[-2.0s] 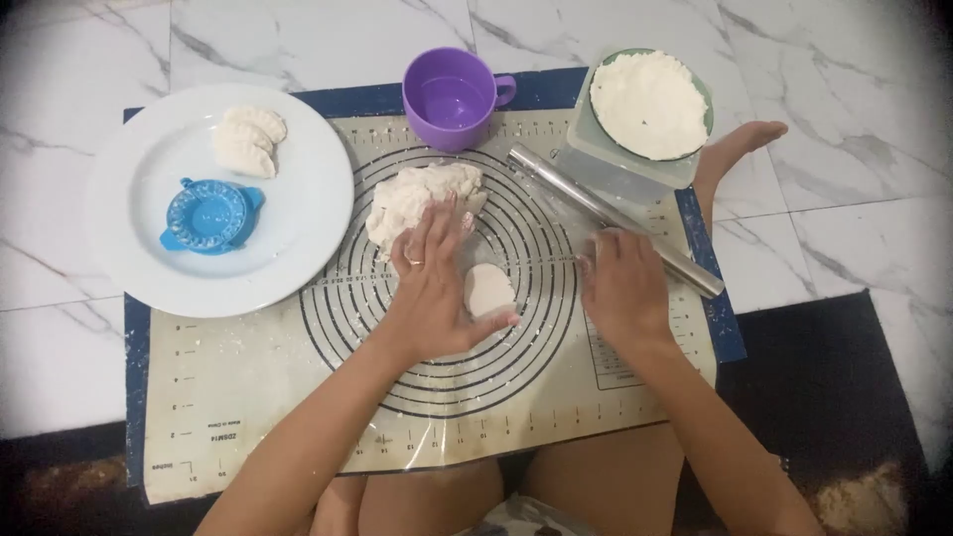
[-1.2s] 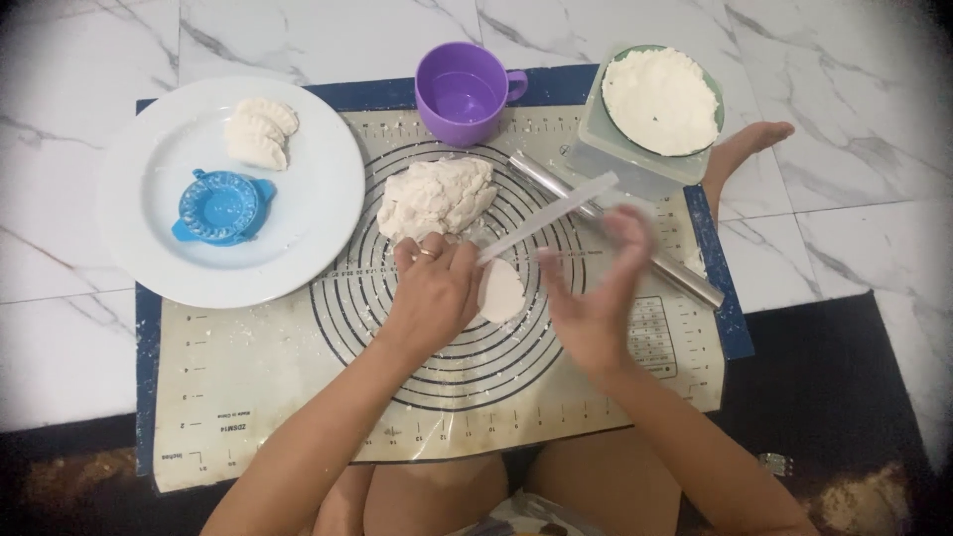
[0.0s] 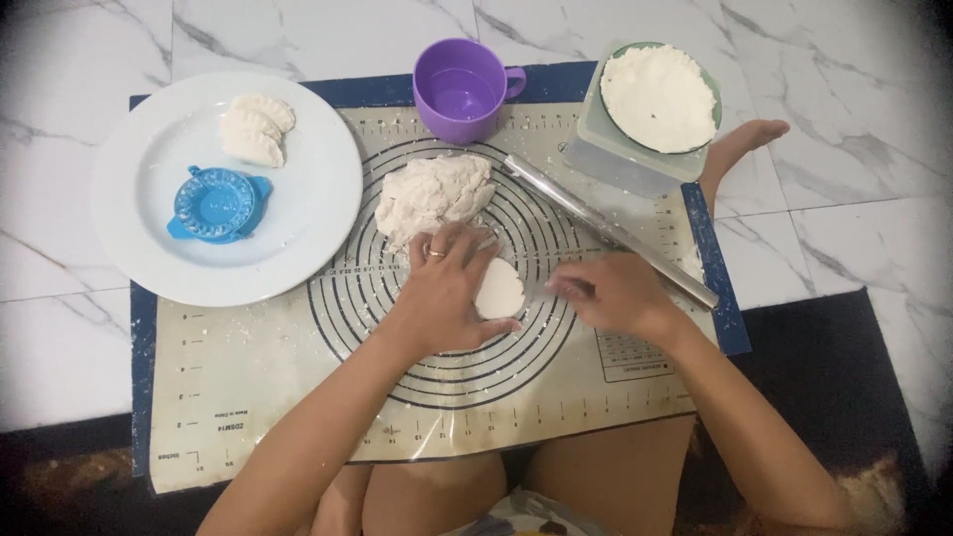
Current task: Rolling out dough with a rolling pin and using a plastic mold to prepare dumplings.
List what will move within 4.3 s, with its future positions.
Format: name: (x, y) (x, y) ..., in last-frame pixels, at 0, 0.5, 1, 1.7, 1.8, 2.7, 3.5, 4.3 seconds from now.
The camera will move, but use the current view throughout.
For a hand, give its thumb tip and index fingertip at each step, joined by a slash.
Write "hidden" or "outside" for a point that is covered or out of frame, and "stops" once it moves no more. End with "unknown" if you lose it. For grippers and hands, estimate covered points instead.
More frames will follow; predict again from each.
steel rolling pin: (610, 231) (610, 231) (610, 231) (616, 219) (610, 228) (506, 274) (501, 295) (503, 286)
small dough wrapper: (499, 290) (527, 288) (510, 292) (503, 289) stops
clear plastic scraper strip: (541, 293) (577, 293) (572, 286) (659, 276) stops
left hand: (520, 324)/(496, 248) (523, 326)/(502, 260) (508, 297)/(496, 278) (492, 259)/(484, 234) (470, 268)/(469, 237) (475, 248)/(427, 173) (477, 295)/(429, 214) (475, 270)/(418, 190)
right hand: (556, 277)/(562, 295) (615, 280)/(621, 291) (614, 278)/(619, 289) (625, 248)/(640, 222) (620, 264)/(636, 230) (532, 236)/(547, 175) (527, 276)/(544, 213) (520, 248)/(535, 189)

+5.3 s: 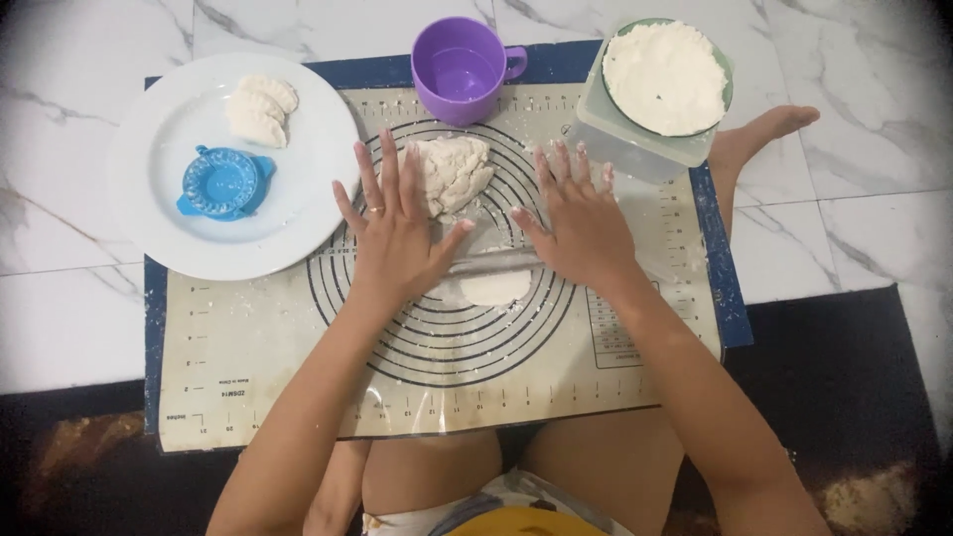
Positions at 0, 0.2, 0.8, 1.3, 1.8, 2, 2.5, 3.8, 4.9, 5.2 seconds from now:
steel rolling pin: (491, 262) (495, 279) (492, 263) (506, 288) (507, 290) (500, 285) (489, 265) (495, 284) (498, 285) (493, 264)
clear plastic scraper strip: (655, 272) (655, 272) (655, 272) (655, 272) (597, 236) (643, 231) stops
left hand: (472, 221)/(412, 146) (475, 257)/(419, 180) (476, 216)/(410, 140) (488, 269)/(429, 191) (489, 269)/(426, 192) (487, 264)/(422, 188) (473, 228)/(409, 153) (480, 267)/(429, 189) (484, 266)/(421, 191) (478, 219)/(410, 149)
right hand: (513, 206)/(540, 152) (521, 243)/(548, 190) (520, 203)/(549, 153) (538, 262)/(564, 216) (596, 234)/(600, 208) (522, 268)/(533, 209) (509, 228)/(517, 167) (515, 263)/(539, 199) (520, 268)/(541, 199) (520, 215)/(544, 157)

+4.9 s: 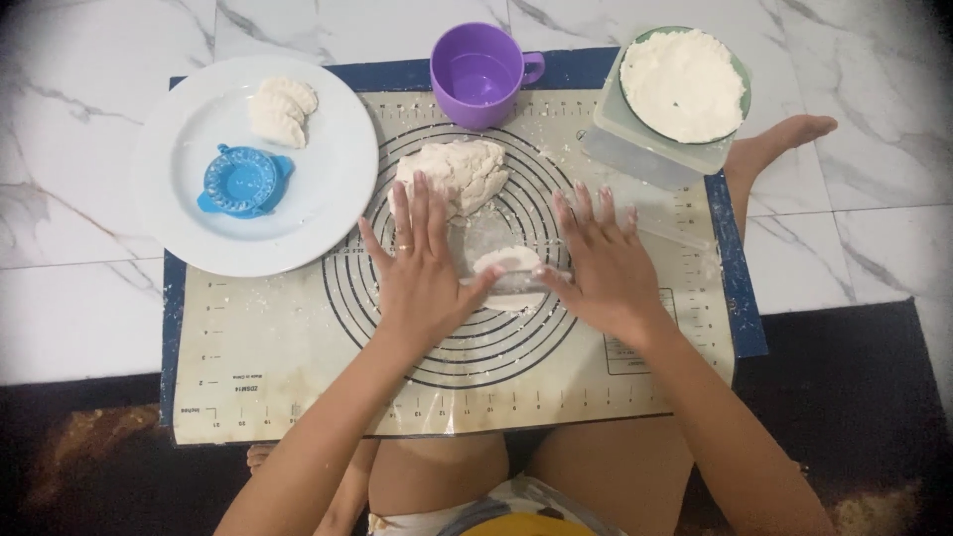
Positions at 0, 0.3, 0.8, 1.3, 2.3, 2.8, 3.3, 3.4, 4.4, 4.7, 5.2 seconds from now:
steel rolling pin: (514, 283) (506, 262) (506, 295) (514, 288) (549, 320) (640, 223) (609, 201) (598, 235) stops
small dough wrapper: (509, 277) (509, 277) (509, 277) (509, 277) (509, 277) (509, 277) (509, 277) (509, 277) (517, 272) (517, 276) (496, 256)
clear plastic scraper strip: (663, 231) (663, 231) (663, 231) (663, 231) (663, 231) hidden hidden hidden (570, 264) (562, 287) (523, 283)
left hand: (502, 263)/(440, 187) (496, 217)/(430, 145) (500, 272)/(446, 198) (500, 253)/(442, 180) (515, 320)/(453, 224) (539, 307)/(534, 194) (544, 299)/(541, 197) (539, 286)/(520, 174) (535, 289)/(523, 228) (527, 270)/(520, 240) (512, 268)/(503, 247)
right hand: (537, 266)/(559, 197) (538, 214)/(563, 156) (540, 277)/(558, 215) (543, 251)/(562, 191) (562, 317)/(568, 288) (631, 265)/(657, 248) (666, 227)/(661, 208) (675, 233)/(672, 215) (608, 279)/(602, 284) (586, 295)/(581, 307) (533, 302)/(541, 237)

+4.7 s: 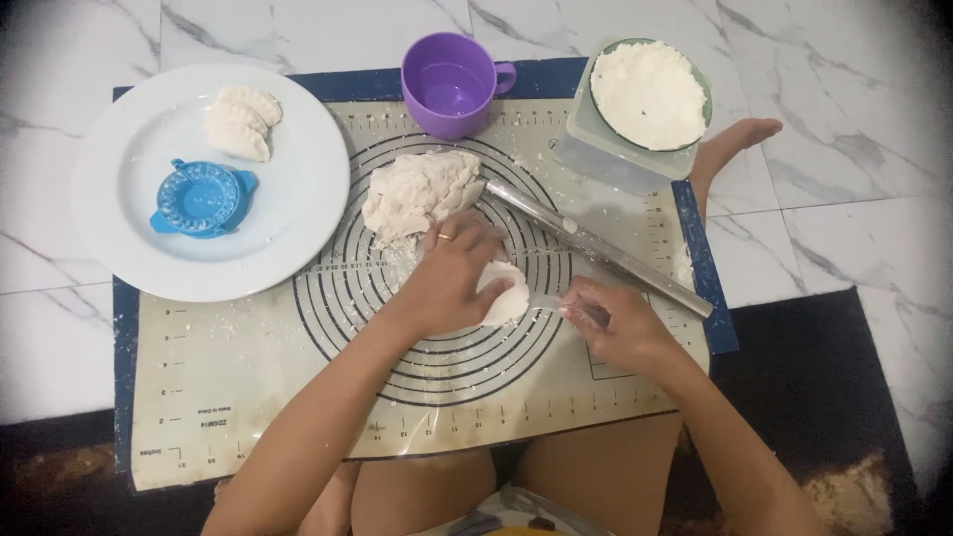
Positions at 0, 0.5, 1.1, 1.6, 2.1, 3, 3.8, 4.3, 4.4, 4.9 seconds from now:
small dough wrapper: (503, 293) (485, 276) (435, 236) (471, 193) (475, 124) (418, 213) (418, 209) (419, 208) (418, 206) (431, 196)
blue plastic dumpling mold: (203, 198) (203, 198) (203, 198) (265, 174) (404, 189) (391, 186) (390, 178) (392, 178) (390, 176) (398, 194)
clear plastic scraper strip: (548, 302) (506, 297) stops
left hand: (512, 286)/(503, 255) (500, 287)/(490, 266) (269, 159)/(176, 146) (326, 182)/(223, 156) (382, 185)/(376, 147) (362, 189)/(412, 175) (367, 186)/(414, 173) (371, 189)/(414, 174) (368, 185)/(413, 169) (391, 197)/(419, 168)
right hand: (571, 309)/(566, 320) (521, 319)/(526, 254) (466, 231)/(439, 205) (504, 187)/(478, 173) (484, 122)/(488, 90) (432, 189)/(438, 174) (432, 175)/(431, 149) (437, 168)/(433, 149) (444, 161)/(432, 145) (423, 188)/(447, 149)

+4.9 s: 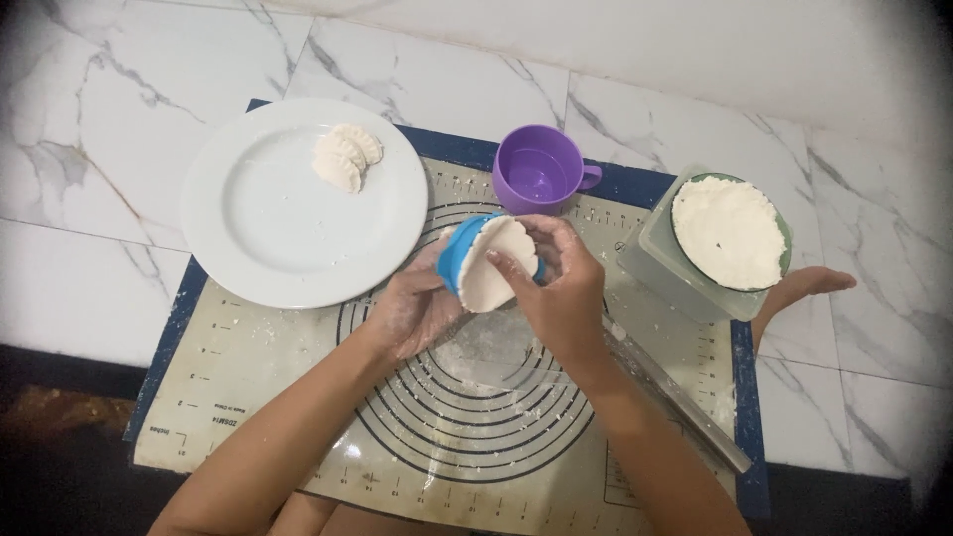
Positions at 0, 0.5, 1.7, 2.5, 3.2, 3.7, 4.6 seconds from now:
small dough wrapper: (496, 264) (485, 252) (459, 245) (452, 240) (449, 232) (457, 233) hidden
blue plastic dumpling mold: (466, 256) (461, 250) (454, 260) (445, 246) (439, 239) (445, 242) (454, 262)
left hand: (458, 255)/(490, 232) (461, 267)/(477, 240) (473, 270)/(466, 253) (459, 261)/(454, 248) (444, 242)/(437, 230) (452, 248)/(443, 237) (463, 273)/(472, 249)
right hand: (491, 256)/(523, 224) (488, 252)/(514, 211) (477, 271)/(484, 255) (495, 255)/(503, 243) (472, 272)/(490, 233) (469, 280)/(477, 237) (472, 277)/(465, 257)

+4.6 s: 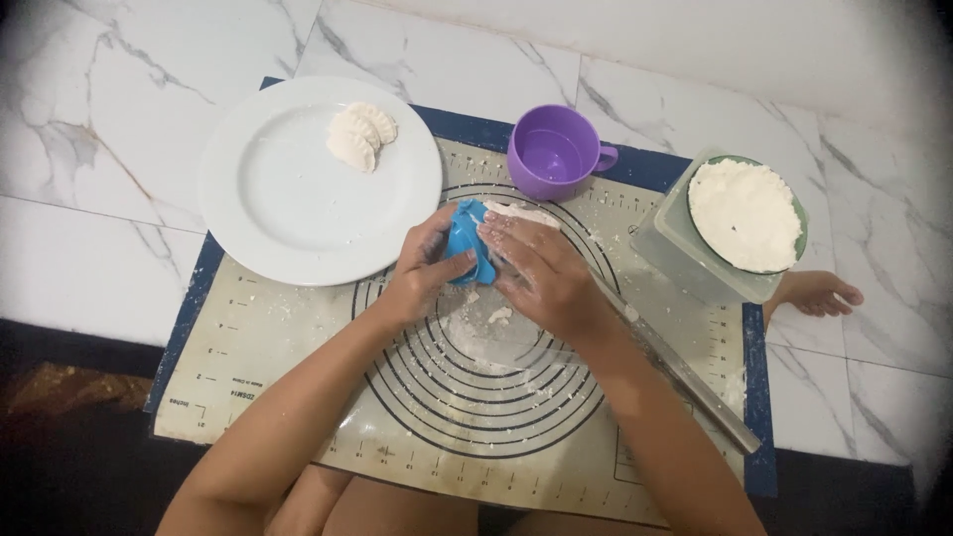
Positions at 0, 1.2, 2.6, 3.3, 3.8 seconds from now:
small dough wrapper: hidden (464, 243) (493, 225) (504, 228) (494, 253)
blue plastic dumpling mold: (471, 243) (459, 239) (516, 214) (503, 204) (468, 184)
left hand: (480, 254)/(489, 230) (461, 274)/(484, 200) (462, 222)/(487, 210) (485, 235)/(483, 226) (444, 207)/(447, 204)
right hand: (488, 259)/(483, 237) (481, 262)/(484, 258) (570, 208)/(545, 213) (490, 249)/(514, 221) (492, 253)/(490, 232)

